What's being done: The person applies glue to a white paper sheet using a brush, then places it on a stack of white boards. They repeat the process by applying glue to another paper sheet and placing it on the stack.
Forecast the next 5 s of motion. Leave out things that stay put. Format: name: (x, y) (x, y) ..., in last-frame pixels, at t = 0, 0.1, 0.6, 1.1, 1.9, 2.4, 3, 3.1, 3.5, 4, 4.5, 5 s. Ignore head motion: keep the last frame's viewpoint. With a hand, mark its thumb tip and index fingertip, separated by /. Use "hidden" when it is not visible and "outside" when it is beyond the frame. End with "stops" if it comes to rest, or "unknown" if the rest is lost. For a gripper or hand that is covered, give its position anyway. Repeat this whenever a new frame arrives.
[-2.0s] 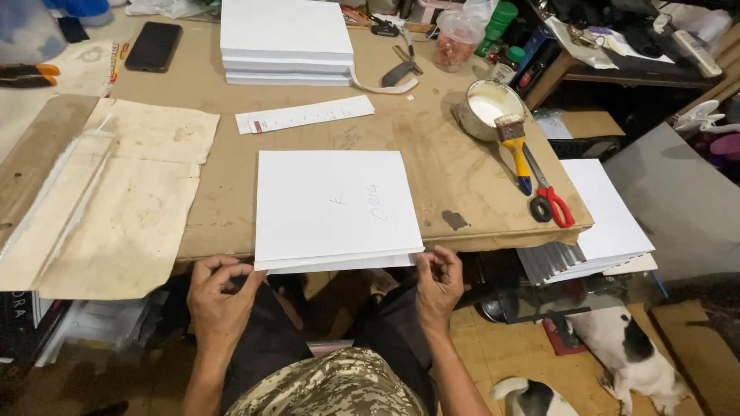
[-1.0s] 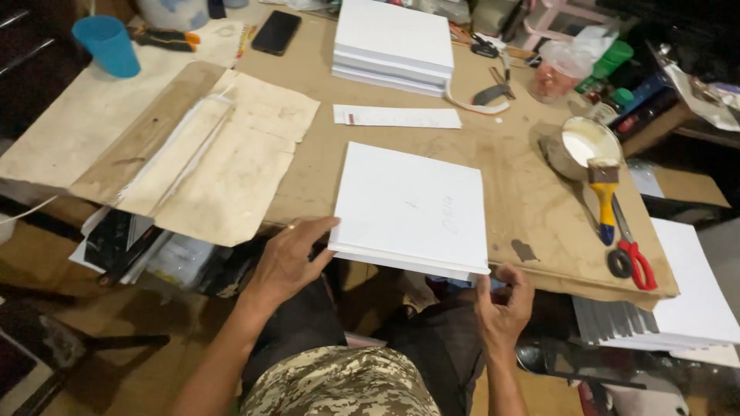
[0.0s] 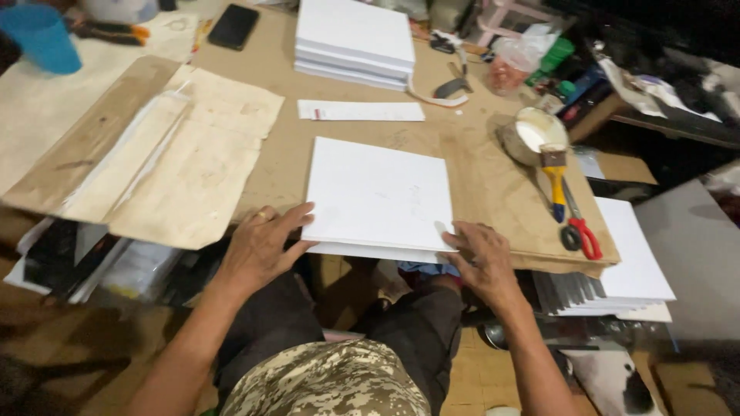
left hand: (309, 241)/(314, 209) (306, 242)/(313, 210) (308, 243)/(316, 213) (309, 243)/(316, 213) (309, 243)/(304, 220) (333, 262)/(335, 253) (322, 260)/(331, 254) stops
right hand: (442, 254)/(449, 225) (446, 256)/(453, 227) (451, 257)/(457, 233) (450, 255)/(453, 230) (437, 270)/(451, 256) (403, 271)/(399, 259) (472, 262)/(484, 239) (456, 262)/(465, 243) (446, 259)/(461, 236) stops

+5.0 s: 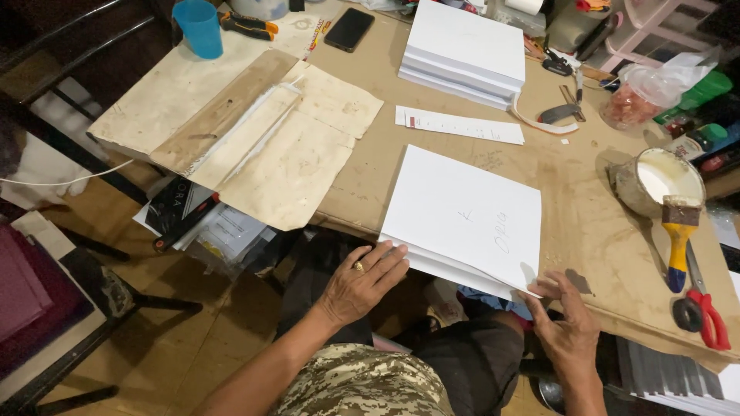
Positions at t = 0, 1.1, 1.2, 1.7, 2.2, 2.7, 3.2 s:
left hand: (395, 270)/(409, 261) (397, 268)/(416, 252) (398, 267)/(417, 252) (403, 265)/(420, 248) (390, 253)/(398, 222) (407, 252)/(419, 232) (392, 248)/(408, 217)
right hand: (526, 298)/(547, 272) (469, 301)/(473, 282) (492, 303)/(495, 286) (510, 308)/(518, 290) (506, 298)/(528, 280) (493, 301)/(494, 269) (474, 286)/(500, 254)

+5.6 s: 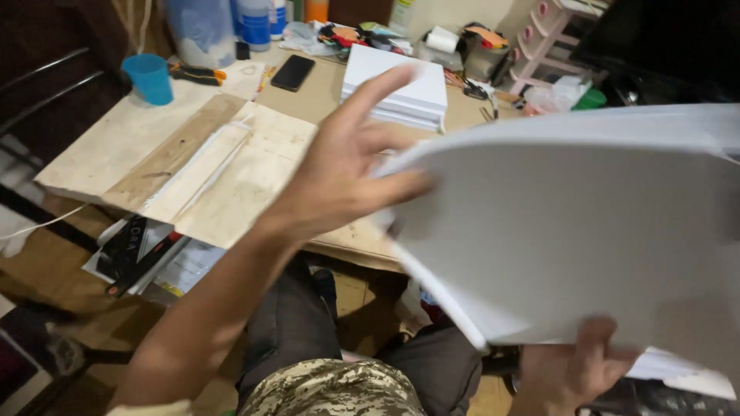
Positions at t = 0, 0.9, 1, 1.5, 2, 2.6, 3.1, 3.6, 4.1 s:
thick white paper block with handwriting: (572, 231) (415, 210) stops
white paper spine strip: (578, 125) (409, 254) (407, 256) (408, 249) stops
left hand: (436, 185)/(419, 72) (340, 248)/(357, 207) (343, 246)/(354, 207) (350, 233)/(343, 197) (393, 269)/(399, 265) (406, 291)/(420, 250) (406, 285)/(420, 245) (371, 274)/(373, 231) (372, 283)/(375, 228)
right hand: (591, 310)/(630, 295) (487, 289)/(500, 247) (477, 286)/(496, 249) (472, 259)/(494, 244) (473, 258)/(488, 250) (497, 258)/(501, 251) (434, 281)/(439, 258) (432, 281)/(444, 254) (405, 268)/(424, 239)

